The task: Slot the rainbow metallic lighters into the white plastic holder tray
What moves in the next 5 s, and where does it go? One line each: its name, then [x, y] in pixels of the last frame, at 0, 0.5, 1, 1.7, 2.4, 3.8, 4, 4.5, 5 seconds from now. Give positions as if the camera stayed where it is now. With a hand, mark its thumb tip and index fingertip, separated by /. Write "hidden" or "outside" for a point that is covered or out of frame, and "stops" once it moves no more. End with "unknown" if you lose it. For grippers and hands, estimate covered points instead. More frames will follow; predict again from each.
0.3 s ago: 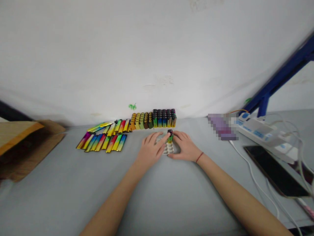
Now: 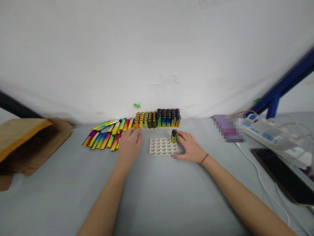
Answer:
blue rainbow lighter: [127, 140] [130, 138] [134, 130] [129, 133] [124, 137] [168, 143] [169, 142] [172, 142] [172, 142]
green rainbow lighter: [121, 141] [121, 141] [121, 141] [121, 141] [121, 141] [121, 141] [121, 141] [121, 141] [127, 137]
left hand: [139, 134]/[140, 129] [131, 138]/[129, 137] [133, 129]/[134, 127] unknown

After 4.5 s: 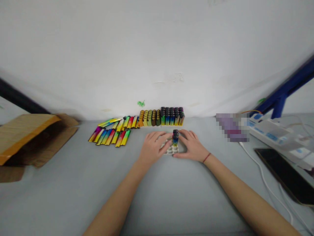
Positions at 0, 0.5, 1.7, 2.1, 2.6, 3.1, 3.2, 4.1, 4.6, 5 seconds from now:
green rainbow lighter: [126, 138] [131, 134] [146, 136] [147, 137] [147, 137] [146, 137] [148, 136] [167, 136] [171, 141] [175, 143]
left hand: [167, 139]/[170, 133] [133, 135]/[131, 135] [144, 123]/[150, 135] [144, 128]/[147, 140] [144, 128]/[149, 139] [143, 128]/[149, 137] [145, 129]/[151, 136] [166, 136]/[167, 132] [173, 144]/[175, 140] [176, 146]/[176, 142]

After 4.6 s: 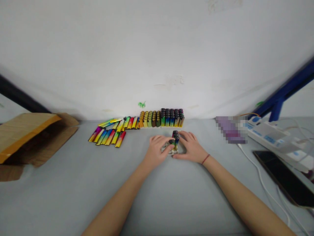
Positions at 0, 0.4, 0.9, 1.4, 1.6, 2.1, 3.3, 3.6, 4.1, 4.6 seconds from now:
red rainbow lighter: [120, 139] [120, 139] [120, 139] [127, 135] [133, 130] [149, 133] [143, 136] [141, 136] [140, 136] [164, 138]
left hand: [173, 145]/[175, 141] [176, 147]/[175, 143] [151, 133]/[153, 129] [129, 135]/[127, 134] [133, 130]/[135, 132] [157, 133]/[156, 131] [141, 128]/[145, 138] [139, 127]/[144, 137] [138, 130]/[144, 137] [166, 140]/[168, 136]

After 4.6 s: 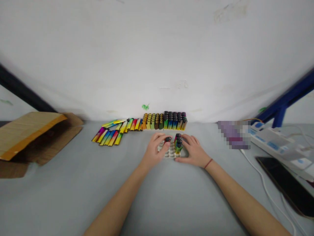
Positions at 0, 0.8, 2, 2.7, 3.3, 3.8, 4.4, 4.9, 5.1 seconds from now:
red rainbow lighter: [167, 140] [178, 152] stops
blue rainbow lighter: hidden hidden hidden [112, 122] [137, 140] [136, 140] [136, 140] [159, 135] [159, 135]
green rainbow lighter: hidden hidden hidden [108, 119] [131, 136] [144, 136] stops
bunch of rainbow lighters: [108, 137] [108, 137] [108, 137] [108, 137] [108, 137] [107, 140] [128, 139] [126, 141] [126, 141]
left hand: [170, 142]/[171, 139] [178, 155]/[177, 151] [111, 127]/[110, 122] [109, 122]/[109, 121] [133, 137]/[129, 133] [111, 138]/[106, 135] [135, 138]/[126, 131] [159, 137]/[158, 134] [162, 135]/[157, 134]

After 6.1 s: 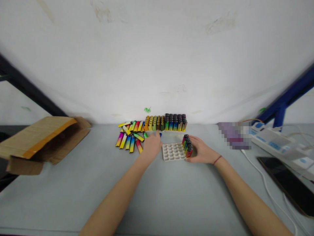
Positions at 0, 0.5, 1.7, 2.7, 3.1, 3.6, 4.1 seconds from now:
white plastic holder tray: [176, 152] [175, 150] [173, 149] [169, 149] [169, 150] stops
blue rainbow lighter: [160, 135] [158, 134] [149, 142] [156, 139] [169, 142] [173, 140] [175, 142]
left hand: [159, 141]/[158, 133] [160, 137]/[161, 136] [147, 136]/[149, 145] [158, 139]/[159, 138] [169, 142]/[170, 139] [173, 142]/[173, 136] [169, 144]/[177, 136]

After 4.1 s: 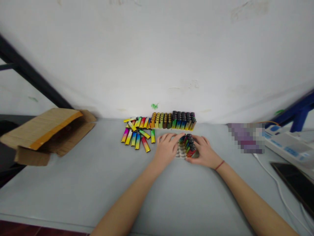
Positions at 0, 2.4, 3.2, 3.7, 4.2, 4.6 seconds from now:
green rainbow lighter: [153, 136] [157, 139] [154, 137] [178, 144] [178, 144] [182, 144]
left hand: [176, 143]/[184, 134] [154, 132]/[158, 141] [154, 132]/[157, 139] [179, 146]/[181, 142] [179, 145]/[180, 141] [175, 146]/[184, 138]

